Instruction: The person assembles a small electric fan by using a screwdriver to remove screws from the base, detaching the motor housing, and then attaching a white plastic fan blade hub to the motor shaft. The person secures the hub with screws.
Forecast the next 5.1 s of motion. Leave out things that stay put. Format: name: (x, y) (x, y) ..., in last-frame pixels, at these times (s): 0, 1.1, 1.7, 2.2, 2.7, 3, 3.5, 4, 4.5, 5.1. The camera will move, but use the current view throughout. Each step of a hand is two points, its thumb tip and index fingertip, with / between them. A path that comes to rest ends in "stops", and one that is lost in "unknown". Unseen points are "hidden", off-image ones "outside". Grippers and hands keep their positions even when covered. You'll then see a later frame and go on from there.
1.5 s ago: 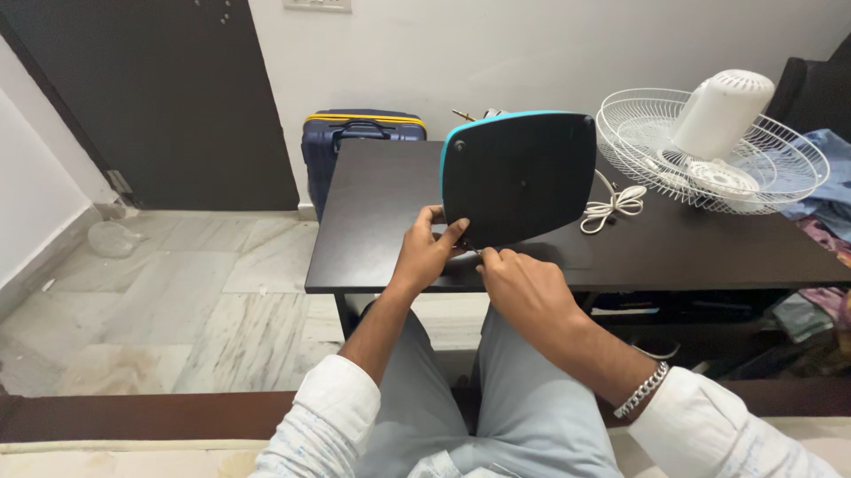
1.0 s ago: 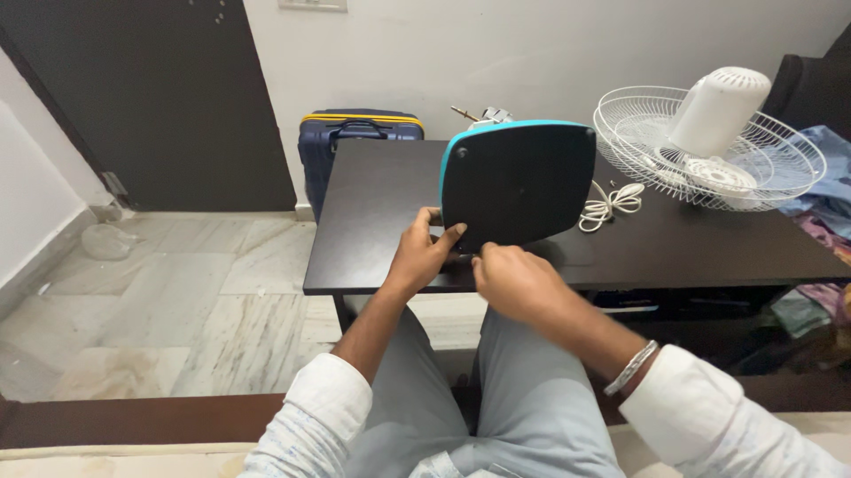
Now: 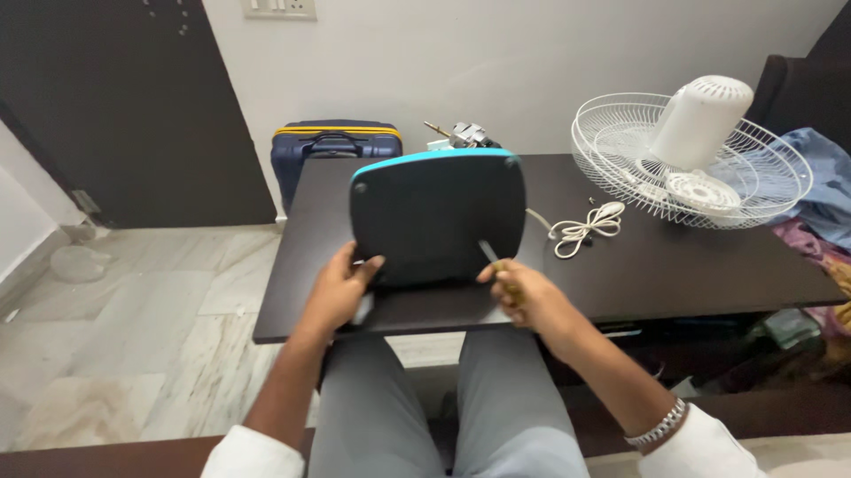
turquoise fan stand with black base and motor: (437, 218) (419, 204) (432, 216) (432, 197) (436, 212) stops
yellow screwdriver: (503, 275) hidden hidden (641, 270) stops
small black rubber foot with screw: (586, 242) (586, 242) (575, 250) (526, 233) (495, 253) (507, 256) (502, 256) (499, 251) (501, 250) (496, 256)
left hand: (378, 260)/(361, 243) (369, 185)/(361, 178) (354, 171)/(370, 172) (420, 176)/(404, 158) (475, 253)/(481, 244) (467, 255)/(473, 247) (471, 256)/(474, 247) (470, 259)/(474, 248) (470, 259)/(474, 249) (450, 177)/(433, 135)
right hand: (500, 276)/(485, 282) (577, 255)/(586, 240) (577, 255)/(585, 246) (528, 243)/(527, 232) (502, 270)/(499, 250) (517, 267)/(511, 255) (508, 265)/(506, 257) (504, 263)/(504, 254) (501, 260)/(510, 237) (502, 264)/(505, 235)

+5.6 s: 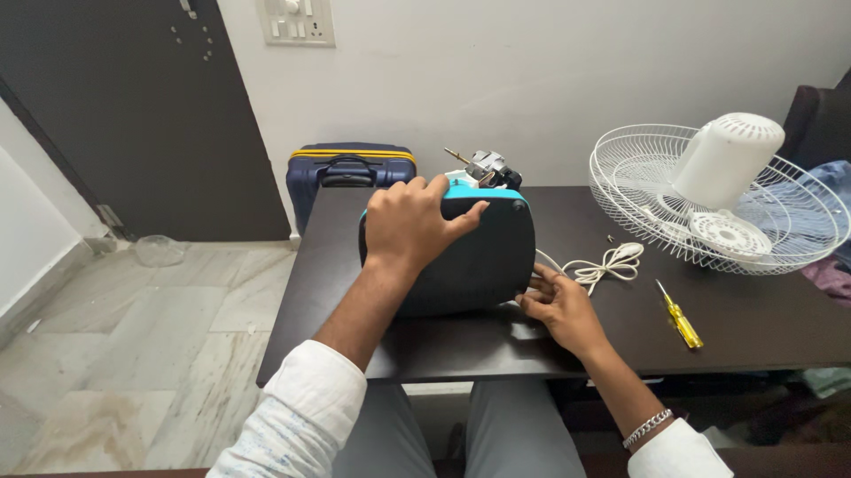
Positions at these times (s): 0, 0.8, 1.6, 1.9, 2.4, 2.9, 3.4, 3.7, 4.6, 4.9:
yellow screwdriver: (681, 319) hidden (577, 339) (557, 353) (564, 349) (564, 346) (548, 345) (539, 349) (539, 336) (540, 340)
left hand: (484, 207)/(439, 188) (519, 282)/(513, 261) (520, 305)/(516, 296) (518, 306)/(518, 296) (520, 305)/(516, 298) (520, 307)/(514, 299) (513, 304)/(517, 305) (515, 305)/(519, 307) (523, 309)/(521, 302) (521, 307)/(519, 296)
right hand: (520, 300)/(526, 264) (630, 312)/(636, 305) (577, 347)/(578, 325) (546, 352)/(552, 335) (555, 347)/(562, 336) (557, 345)/(563, 336) (537, 347)/(543, 325) (527, 349)/(532, 326) (540, 358)/(538, 343) (546, 362)/(539, 351)

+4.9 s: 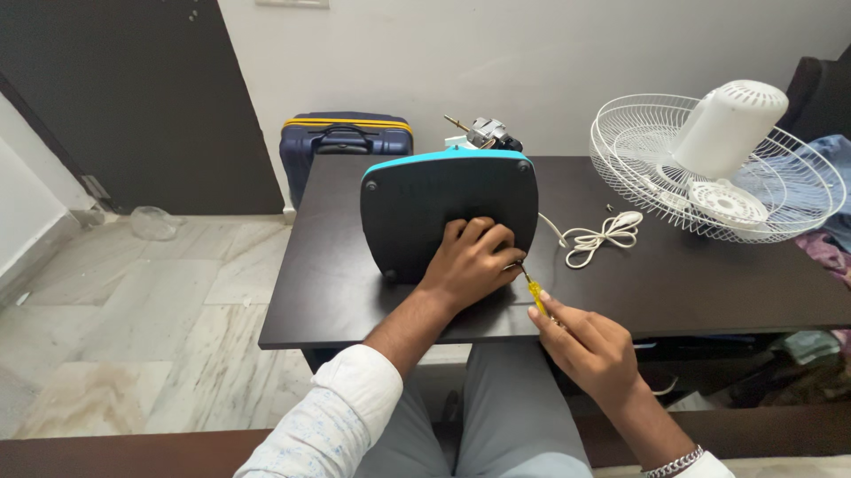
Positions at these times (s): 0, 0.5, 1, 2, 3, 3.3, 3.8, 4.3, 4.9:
yellow screwdriver: (537, 295) (532, 291) (522, 286) stops
right hand: (542, 319)/(535, 307) (539, 326)/(526, 311) (524, 322)/(511, 312) (533, 325)/(512, 317) (529, 329)/(516, 321) (527, 325)/(515, 320) (523, 329)/(510, 320) (528, 326)/(513, 320) (526, 320)/(510, 318)

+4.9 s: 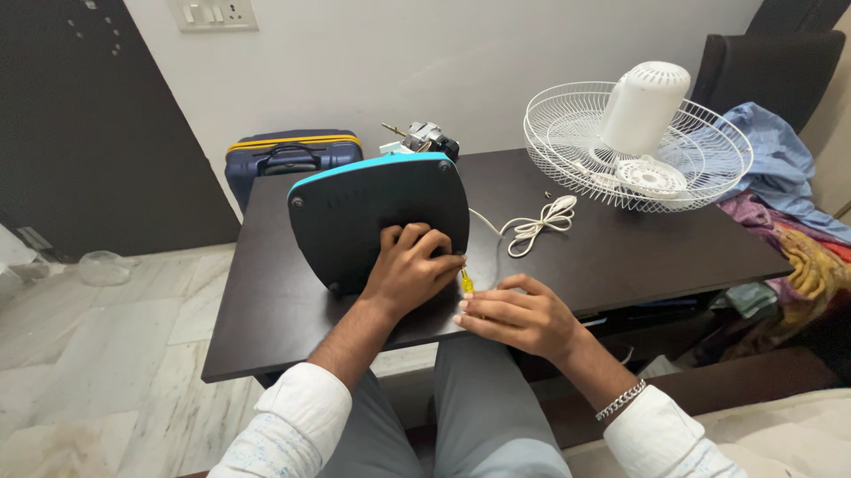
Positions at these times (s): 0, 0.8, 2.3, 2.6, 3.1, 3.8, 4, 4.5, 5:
yellow screwdriver: (468, 285) (467, 287) (468, 287) (466, 286) (462, 292) (470, 286) (468, 282) (468, 286) (496, 288)
left hand: (456, 268)/(455, 264) (458, 270)/(457, 266) (411, 170)/(396, 136) (402, 146)/(365, 177) (396, 143)/(367, 171) (396, 145)/(367, 174) (396, 146)/(367, 173) stops
right hand: (473, 318)/(455, 318) (470, 322)/(455, 319) (472, 324)/(456, 319) (472, 325)/(457, 318) (463, 327)/(452, 330) (477, 312)/(461, 314) (479, 314)/(464, 309) (464, 318)/(471, 313) (490, 297)/(507, 285)

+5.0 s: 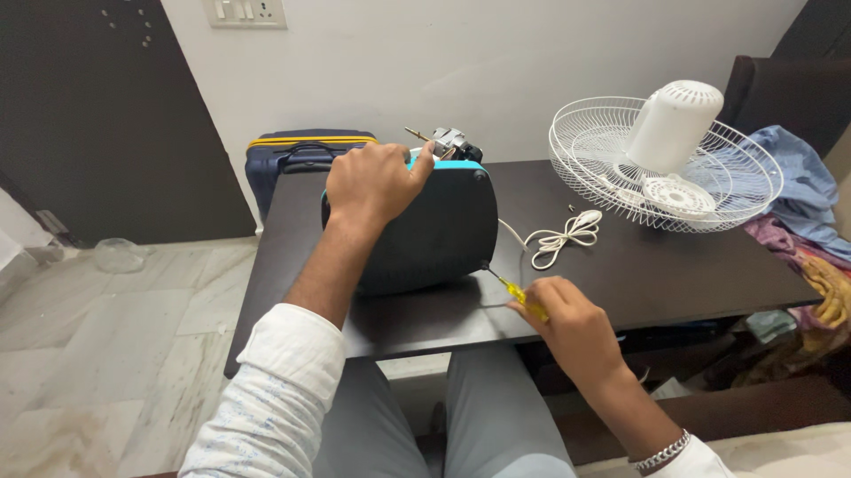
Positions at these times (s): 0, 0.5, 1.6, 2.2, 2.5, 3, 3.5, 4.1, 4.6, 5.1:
yellow screwdriver: (520, 296) (508, 297) (508, 297) (510, 296) (506, 294) (498, 284) (503, 280) (499, 268) (499, 267) (590, 246)
left hand: (431, 146)/(399, 168) (430, 145)/(398, 170) (432, 144)/(399, 170) (432, 145)/(400, 173) (435, 147)/(402, 173) (438, 145)/(401, 175) (451, 156)/(397, 176) (459, 169)/(397, 177) (459, 171)/(394, 180) (432, 175)/(376, 178)
right hand: (513, 305)/(532, 294) (506, 307)/(503, 280) (505, 302)/(505, 282) (508, 301)/(506, 283) (505, 300)/(506, 284) (498, 292)/(504, 282) (499, 286)/(511, 271) (505, 273)/(512, 283) (502, 263)/(504, 271) (592, 246)/(583, 244)

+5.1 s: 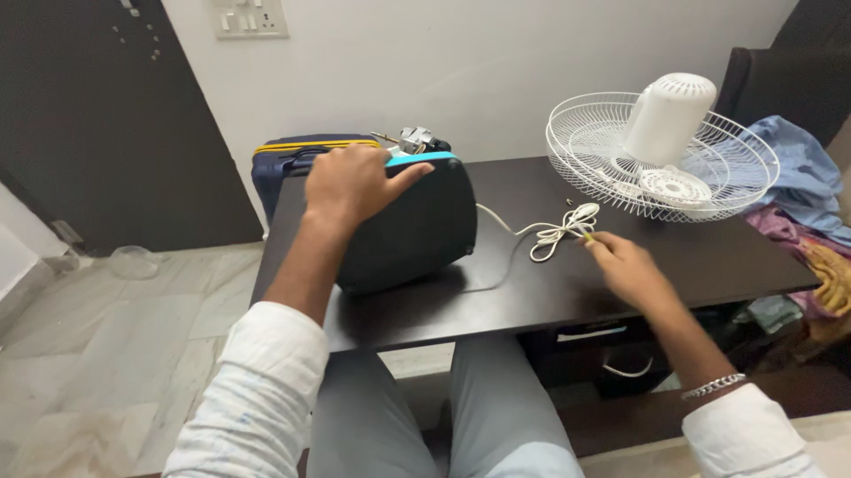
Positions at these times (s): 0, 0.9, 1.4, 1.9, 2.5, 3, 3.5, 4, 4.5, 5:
turquoise fan stand with black base and motor: (398, 222) (364, 225) (384, 224) (410, 234) (355, 221) (361, 226) (350, 203) (370, 218) (364, 212) (370, 220)
yellow screwdriver: (589, 240) (613, 249) (627, 254) (627, 254) (627, 254) (627, 254) (627, 254) (627, 254) (627, 254) hidden
bundled white power cord: (562, 230) (562, 230) (530, 236) (516, 221) (487, 258) (491, 260) (473, 268) stops
left hand: (430, 171)/(377, 175) (337, 214)/(324, 157) (331, 252)/(322, 209) (353, 269)/(342, 212) (291, 229)/(282, 202) (239, 180)/(290, 200) (224, 131)/(262, 149) (289, 117)/(309, 143) (260, 107)/(290, 117) (331, 150)/(301, 85)
right hand: (592, 241)/(584, 240) (557, 246)/(578, 221) (526, 252)/(527, 237) (513, 237)/(510, 205) (484, 286)/(469, 269) (479, 229)/(477, 220) (475, 257)/(484, 230) (487, 202)/(513, 153) (497, 200)/(513, 154) (515, 218)/(518, 157)

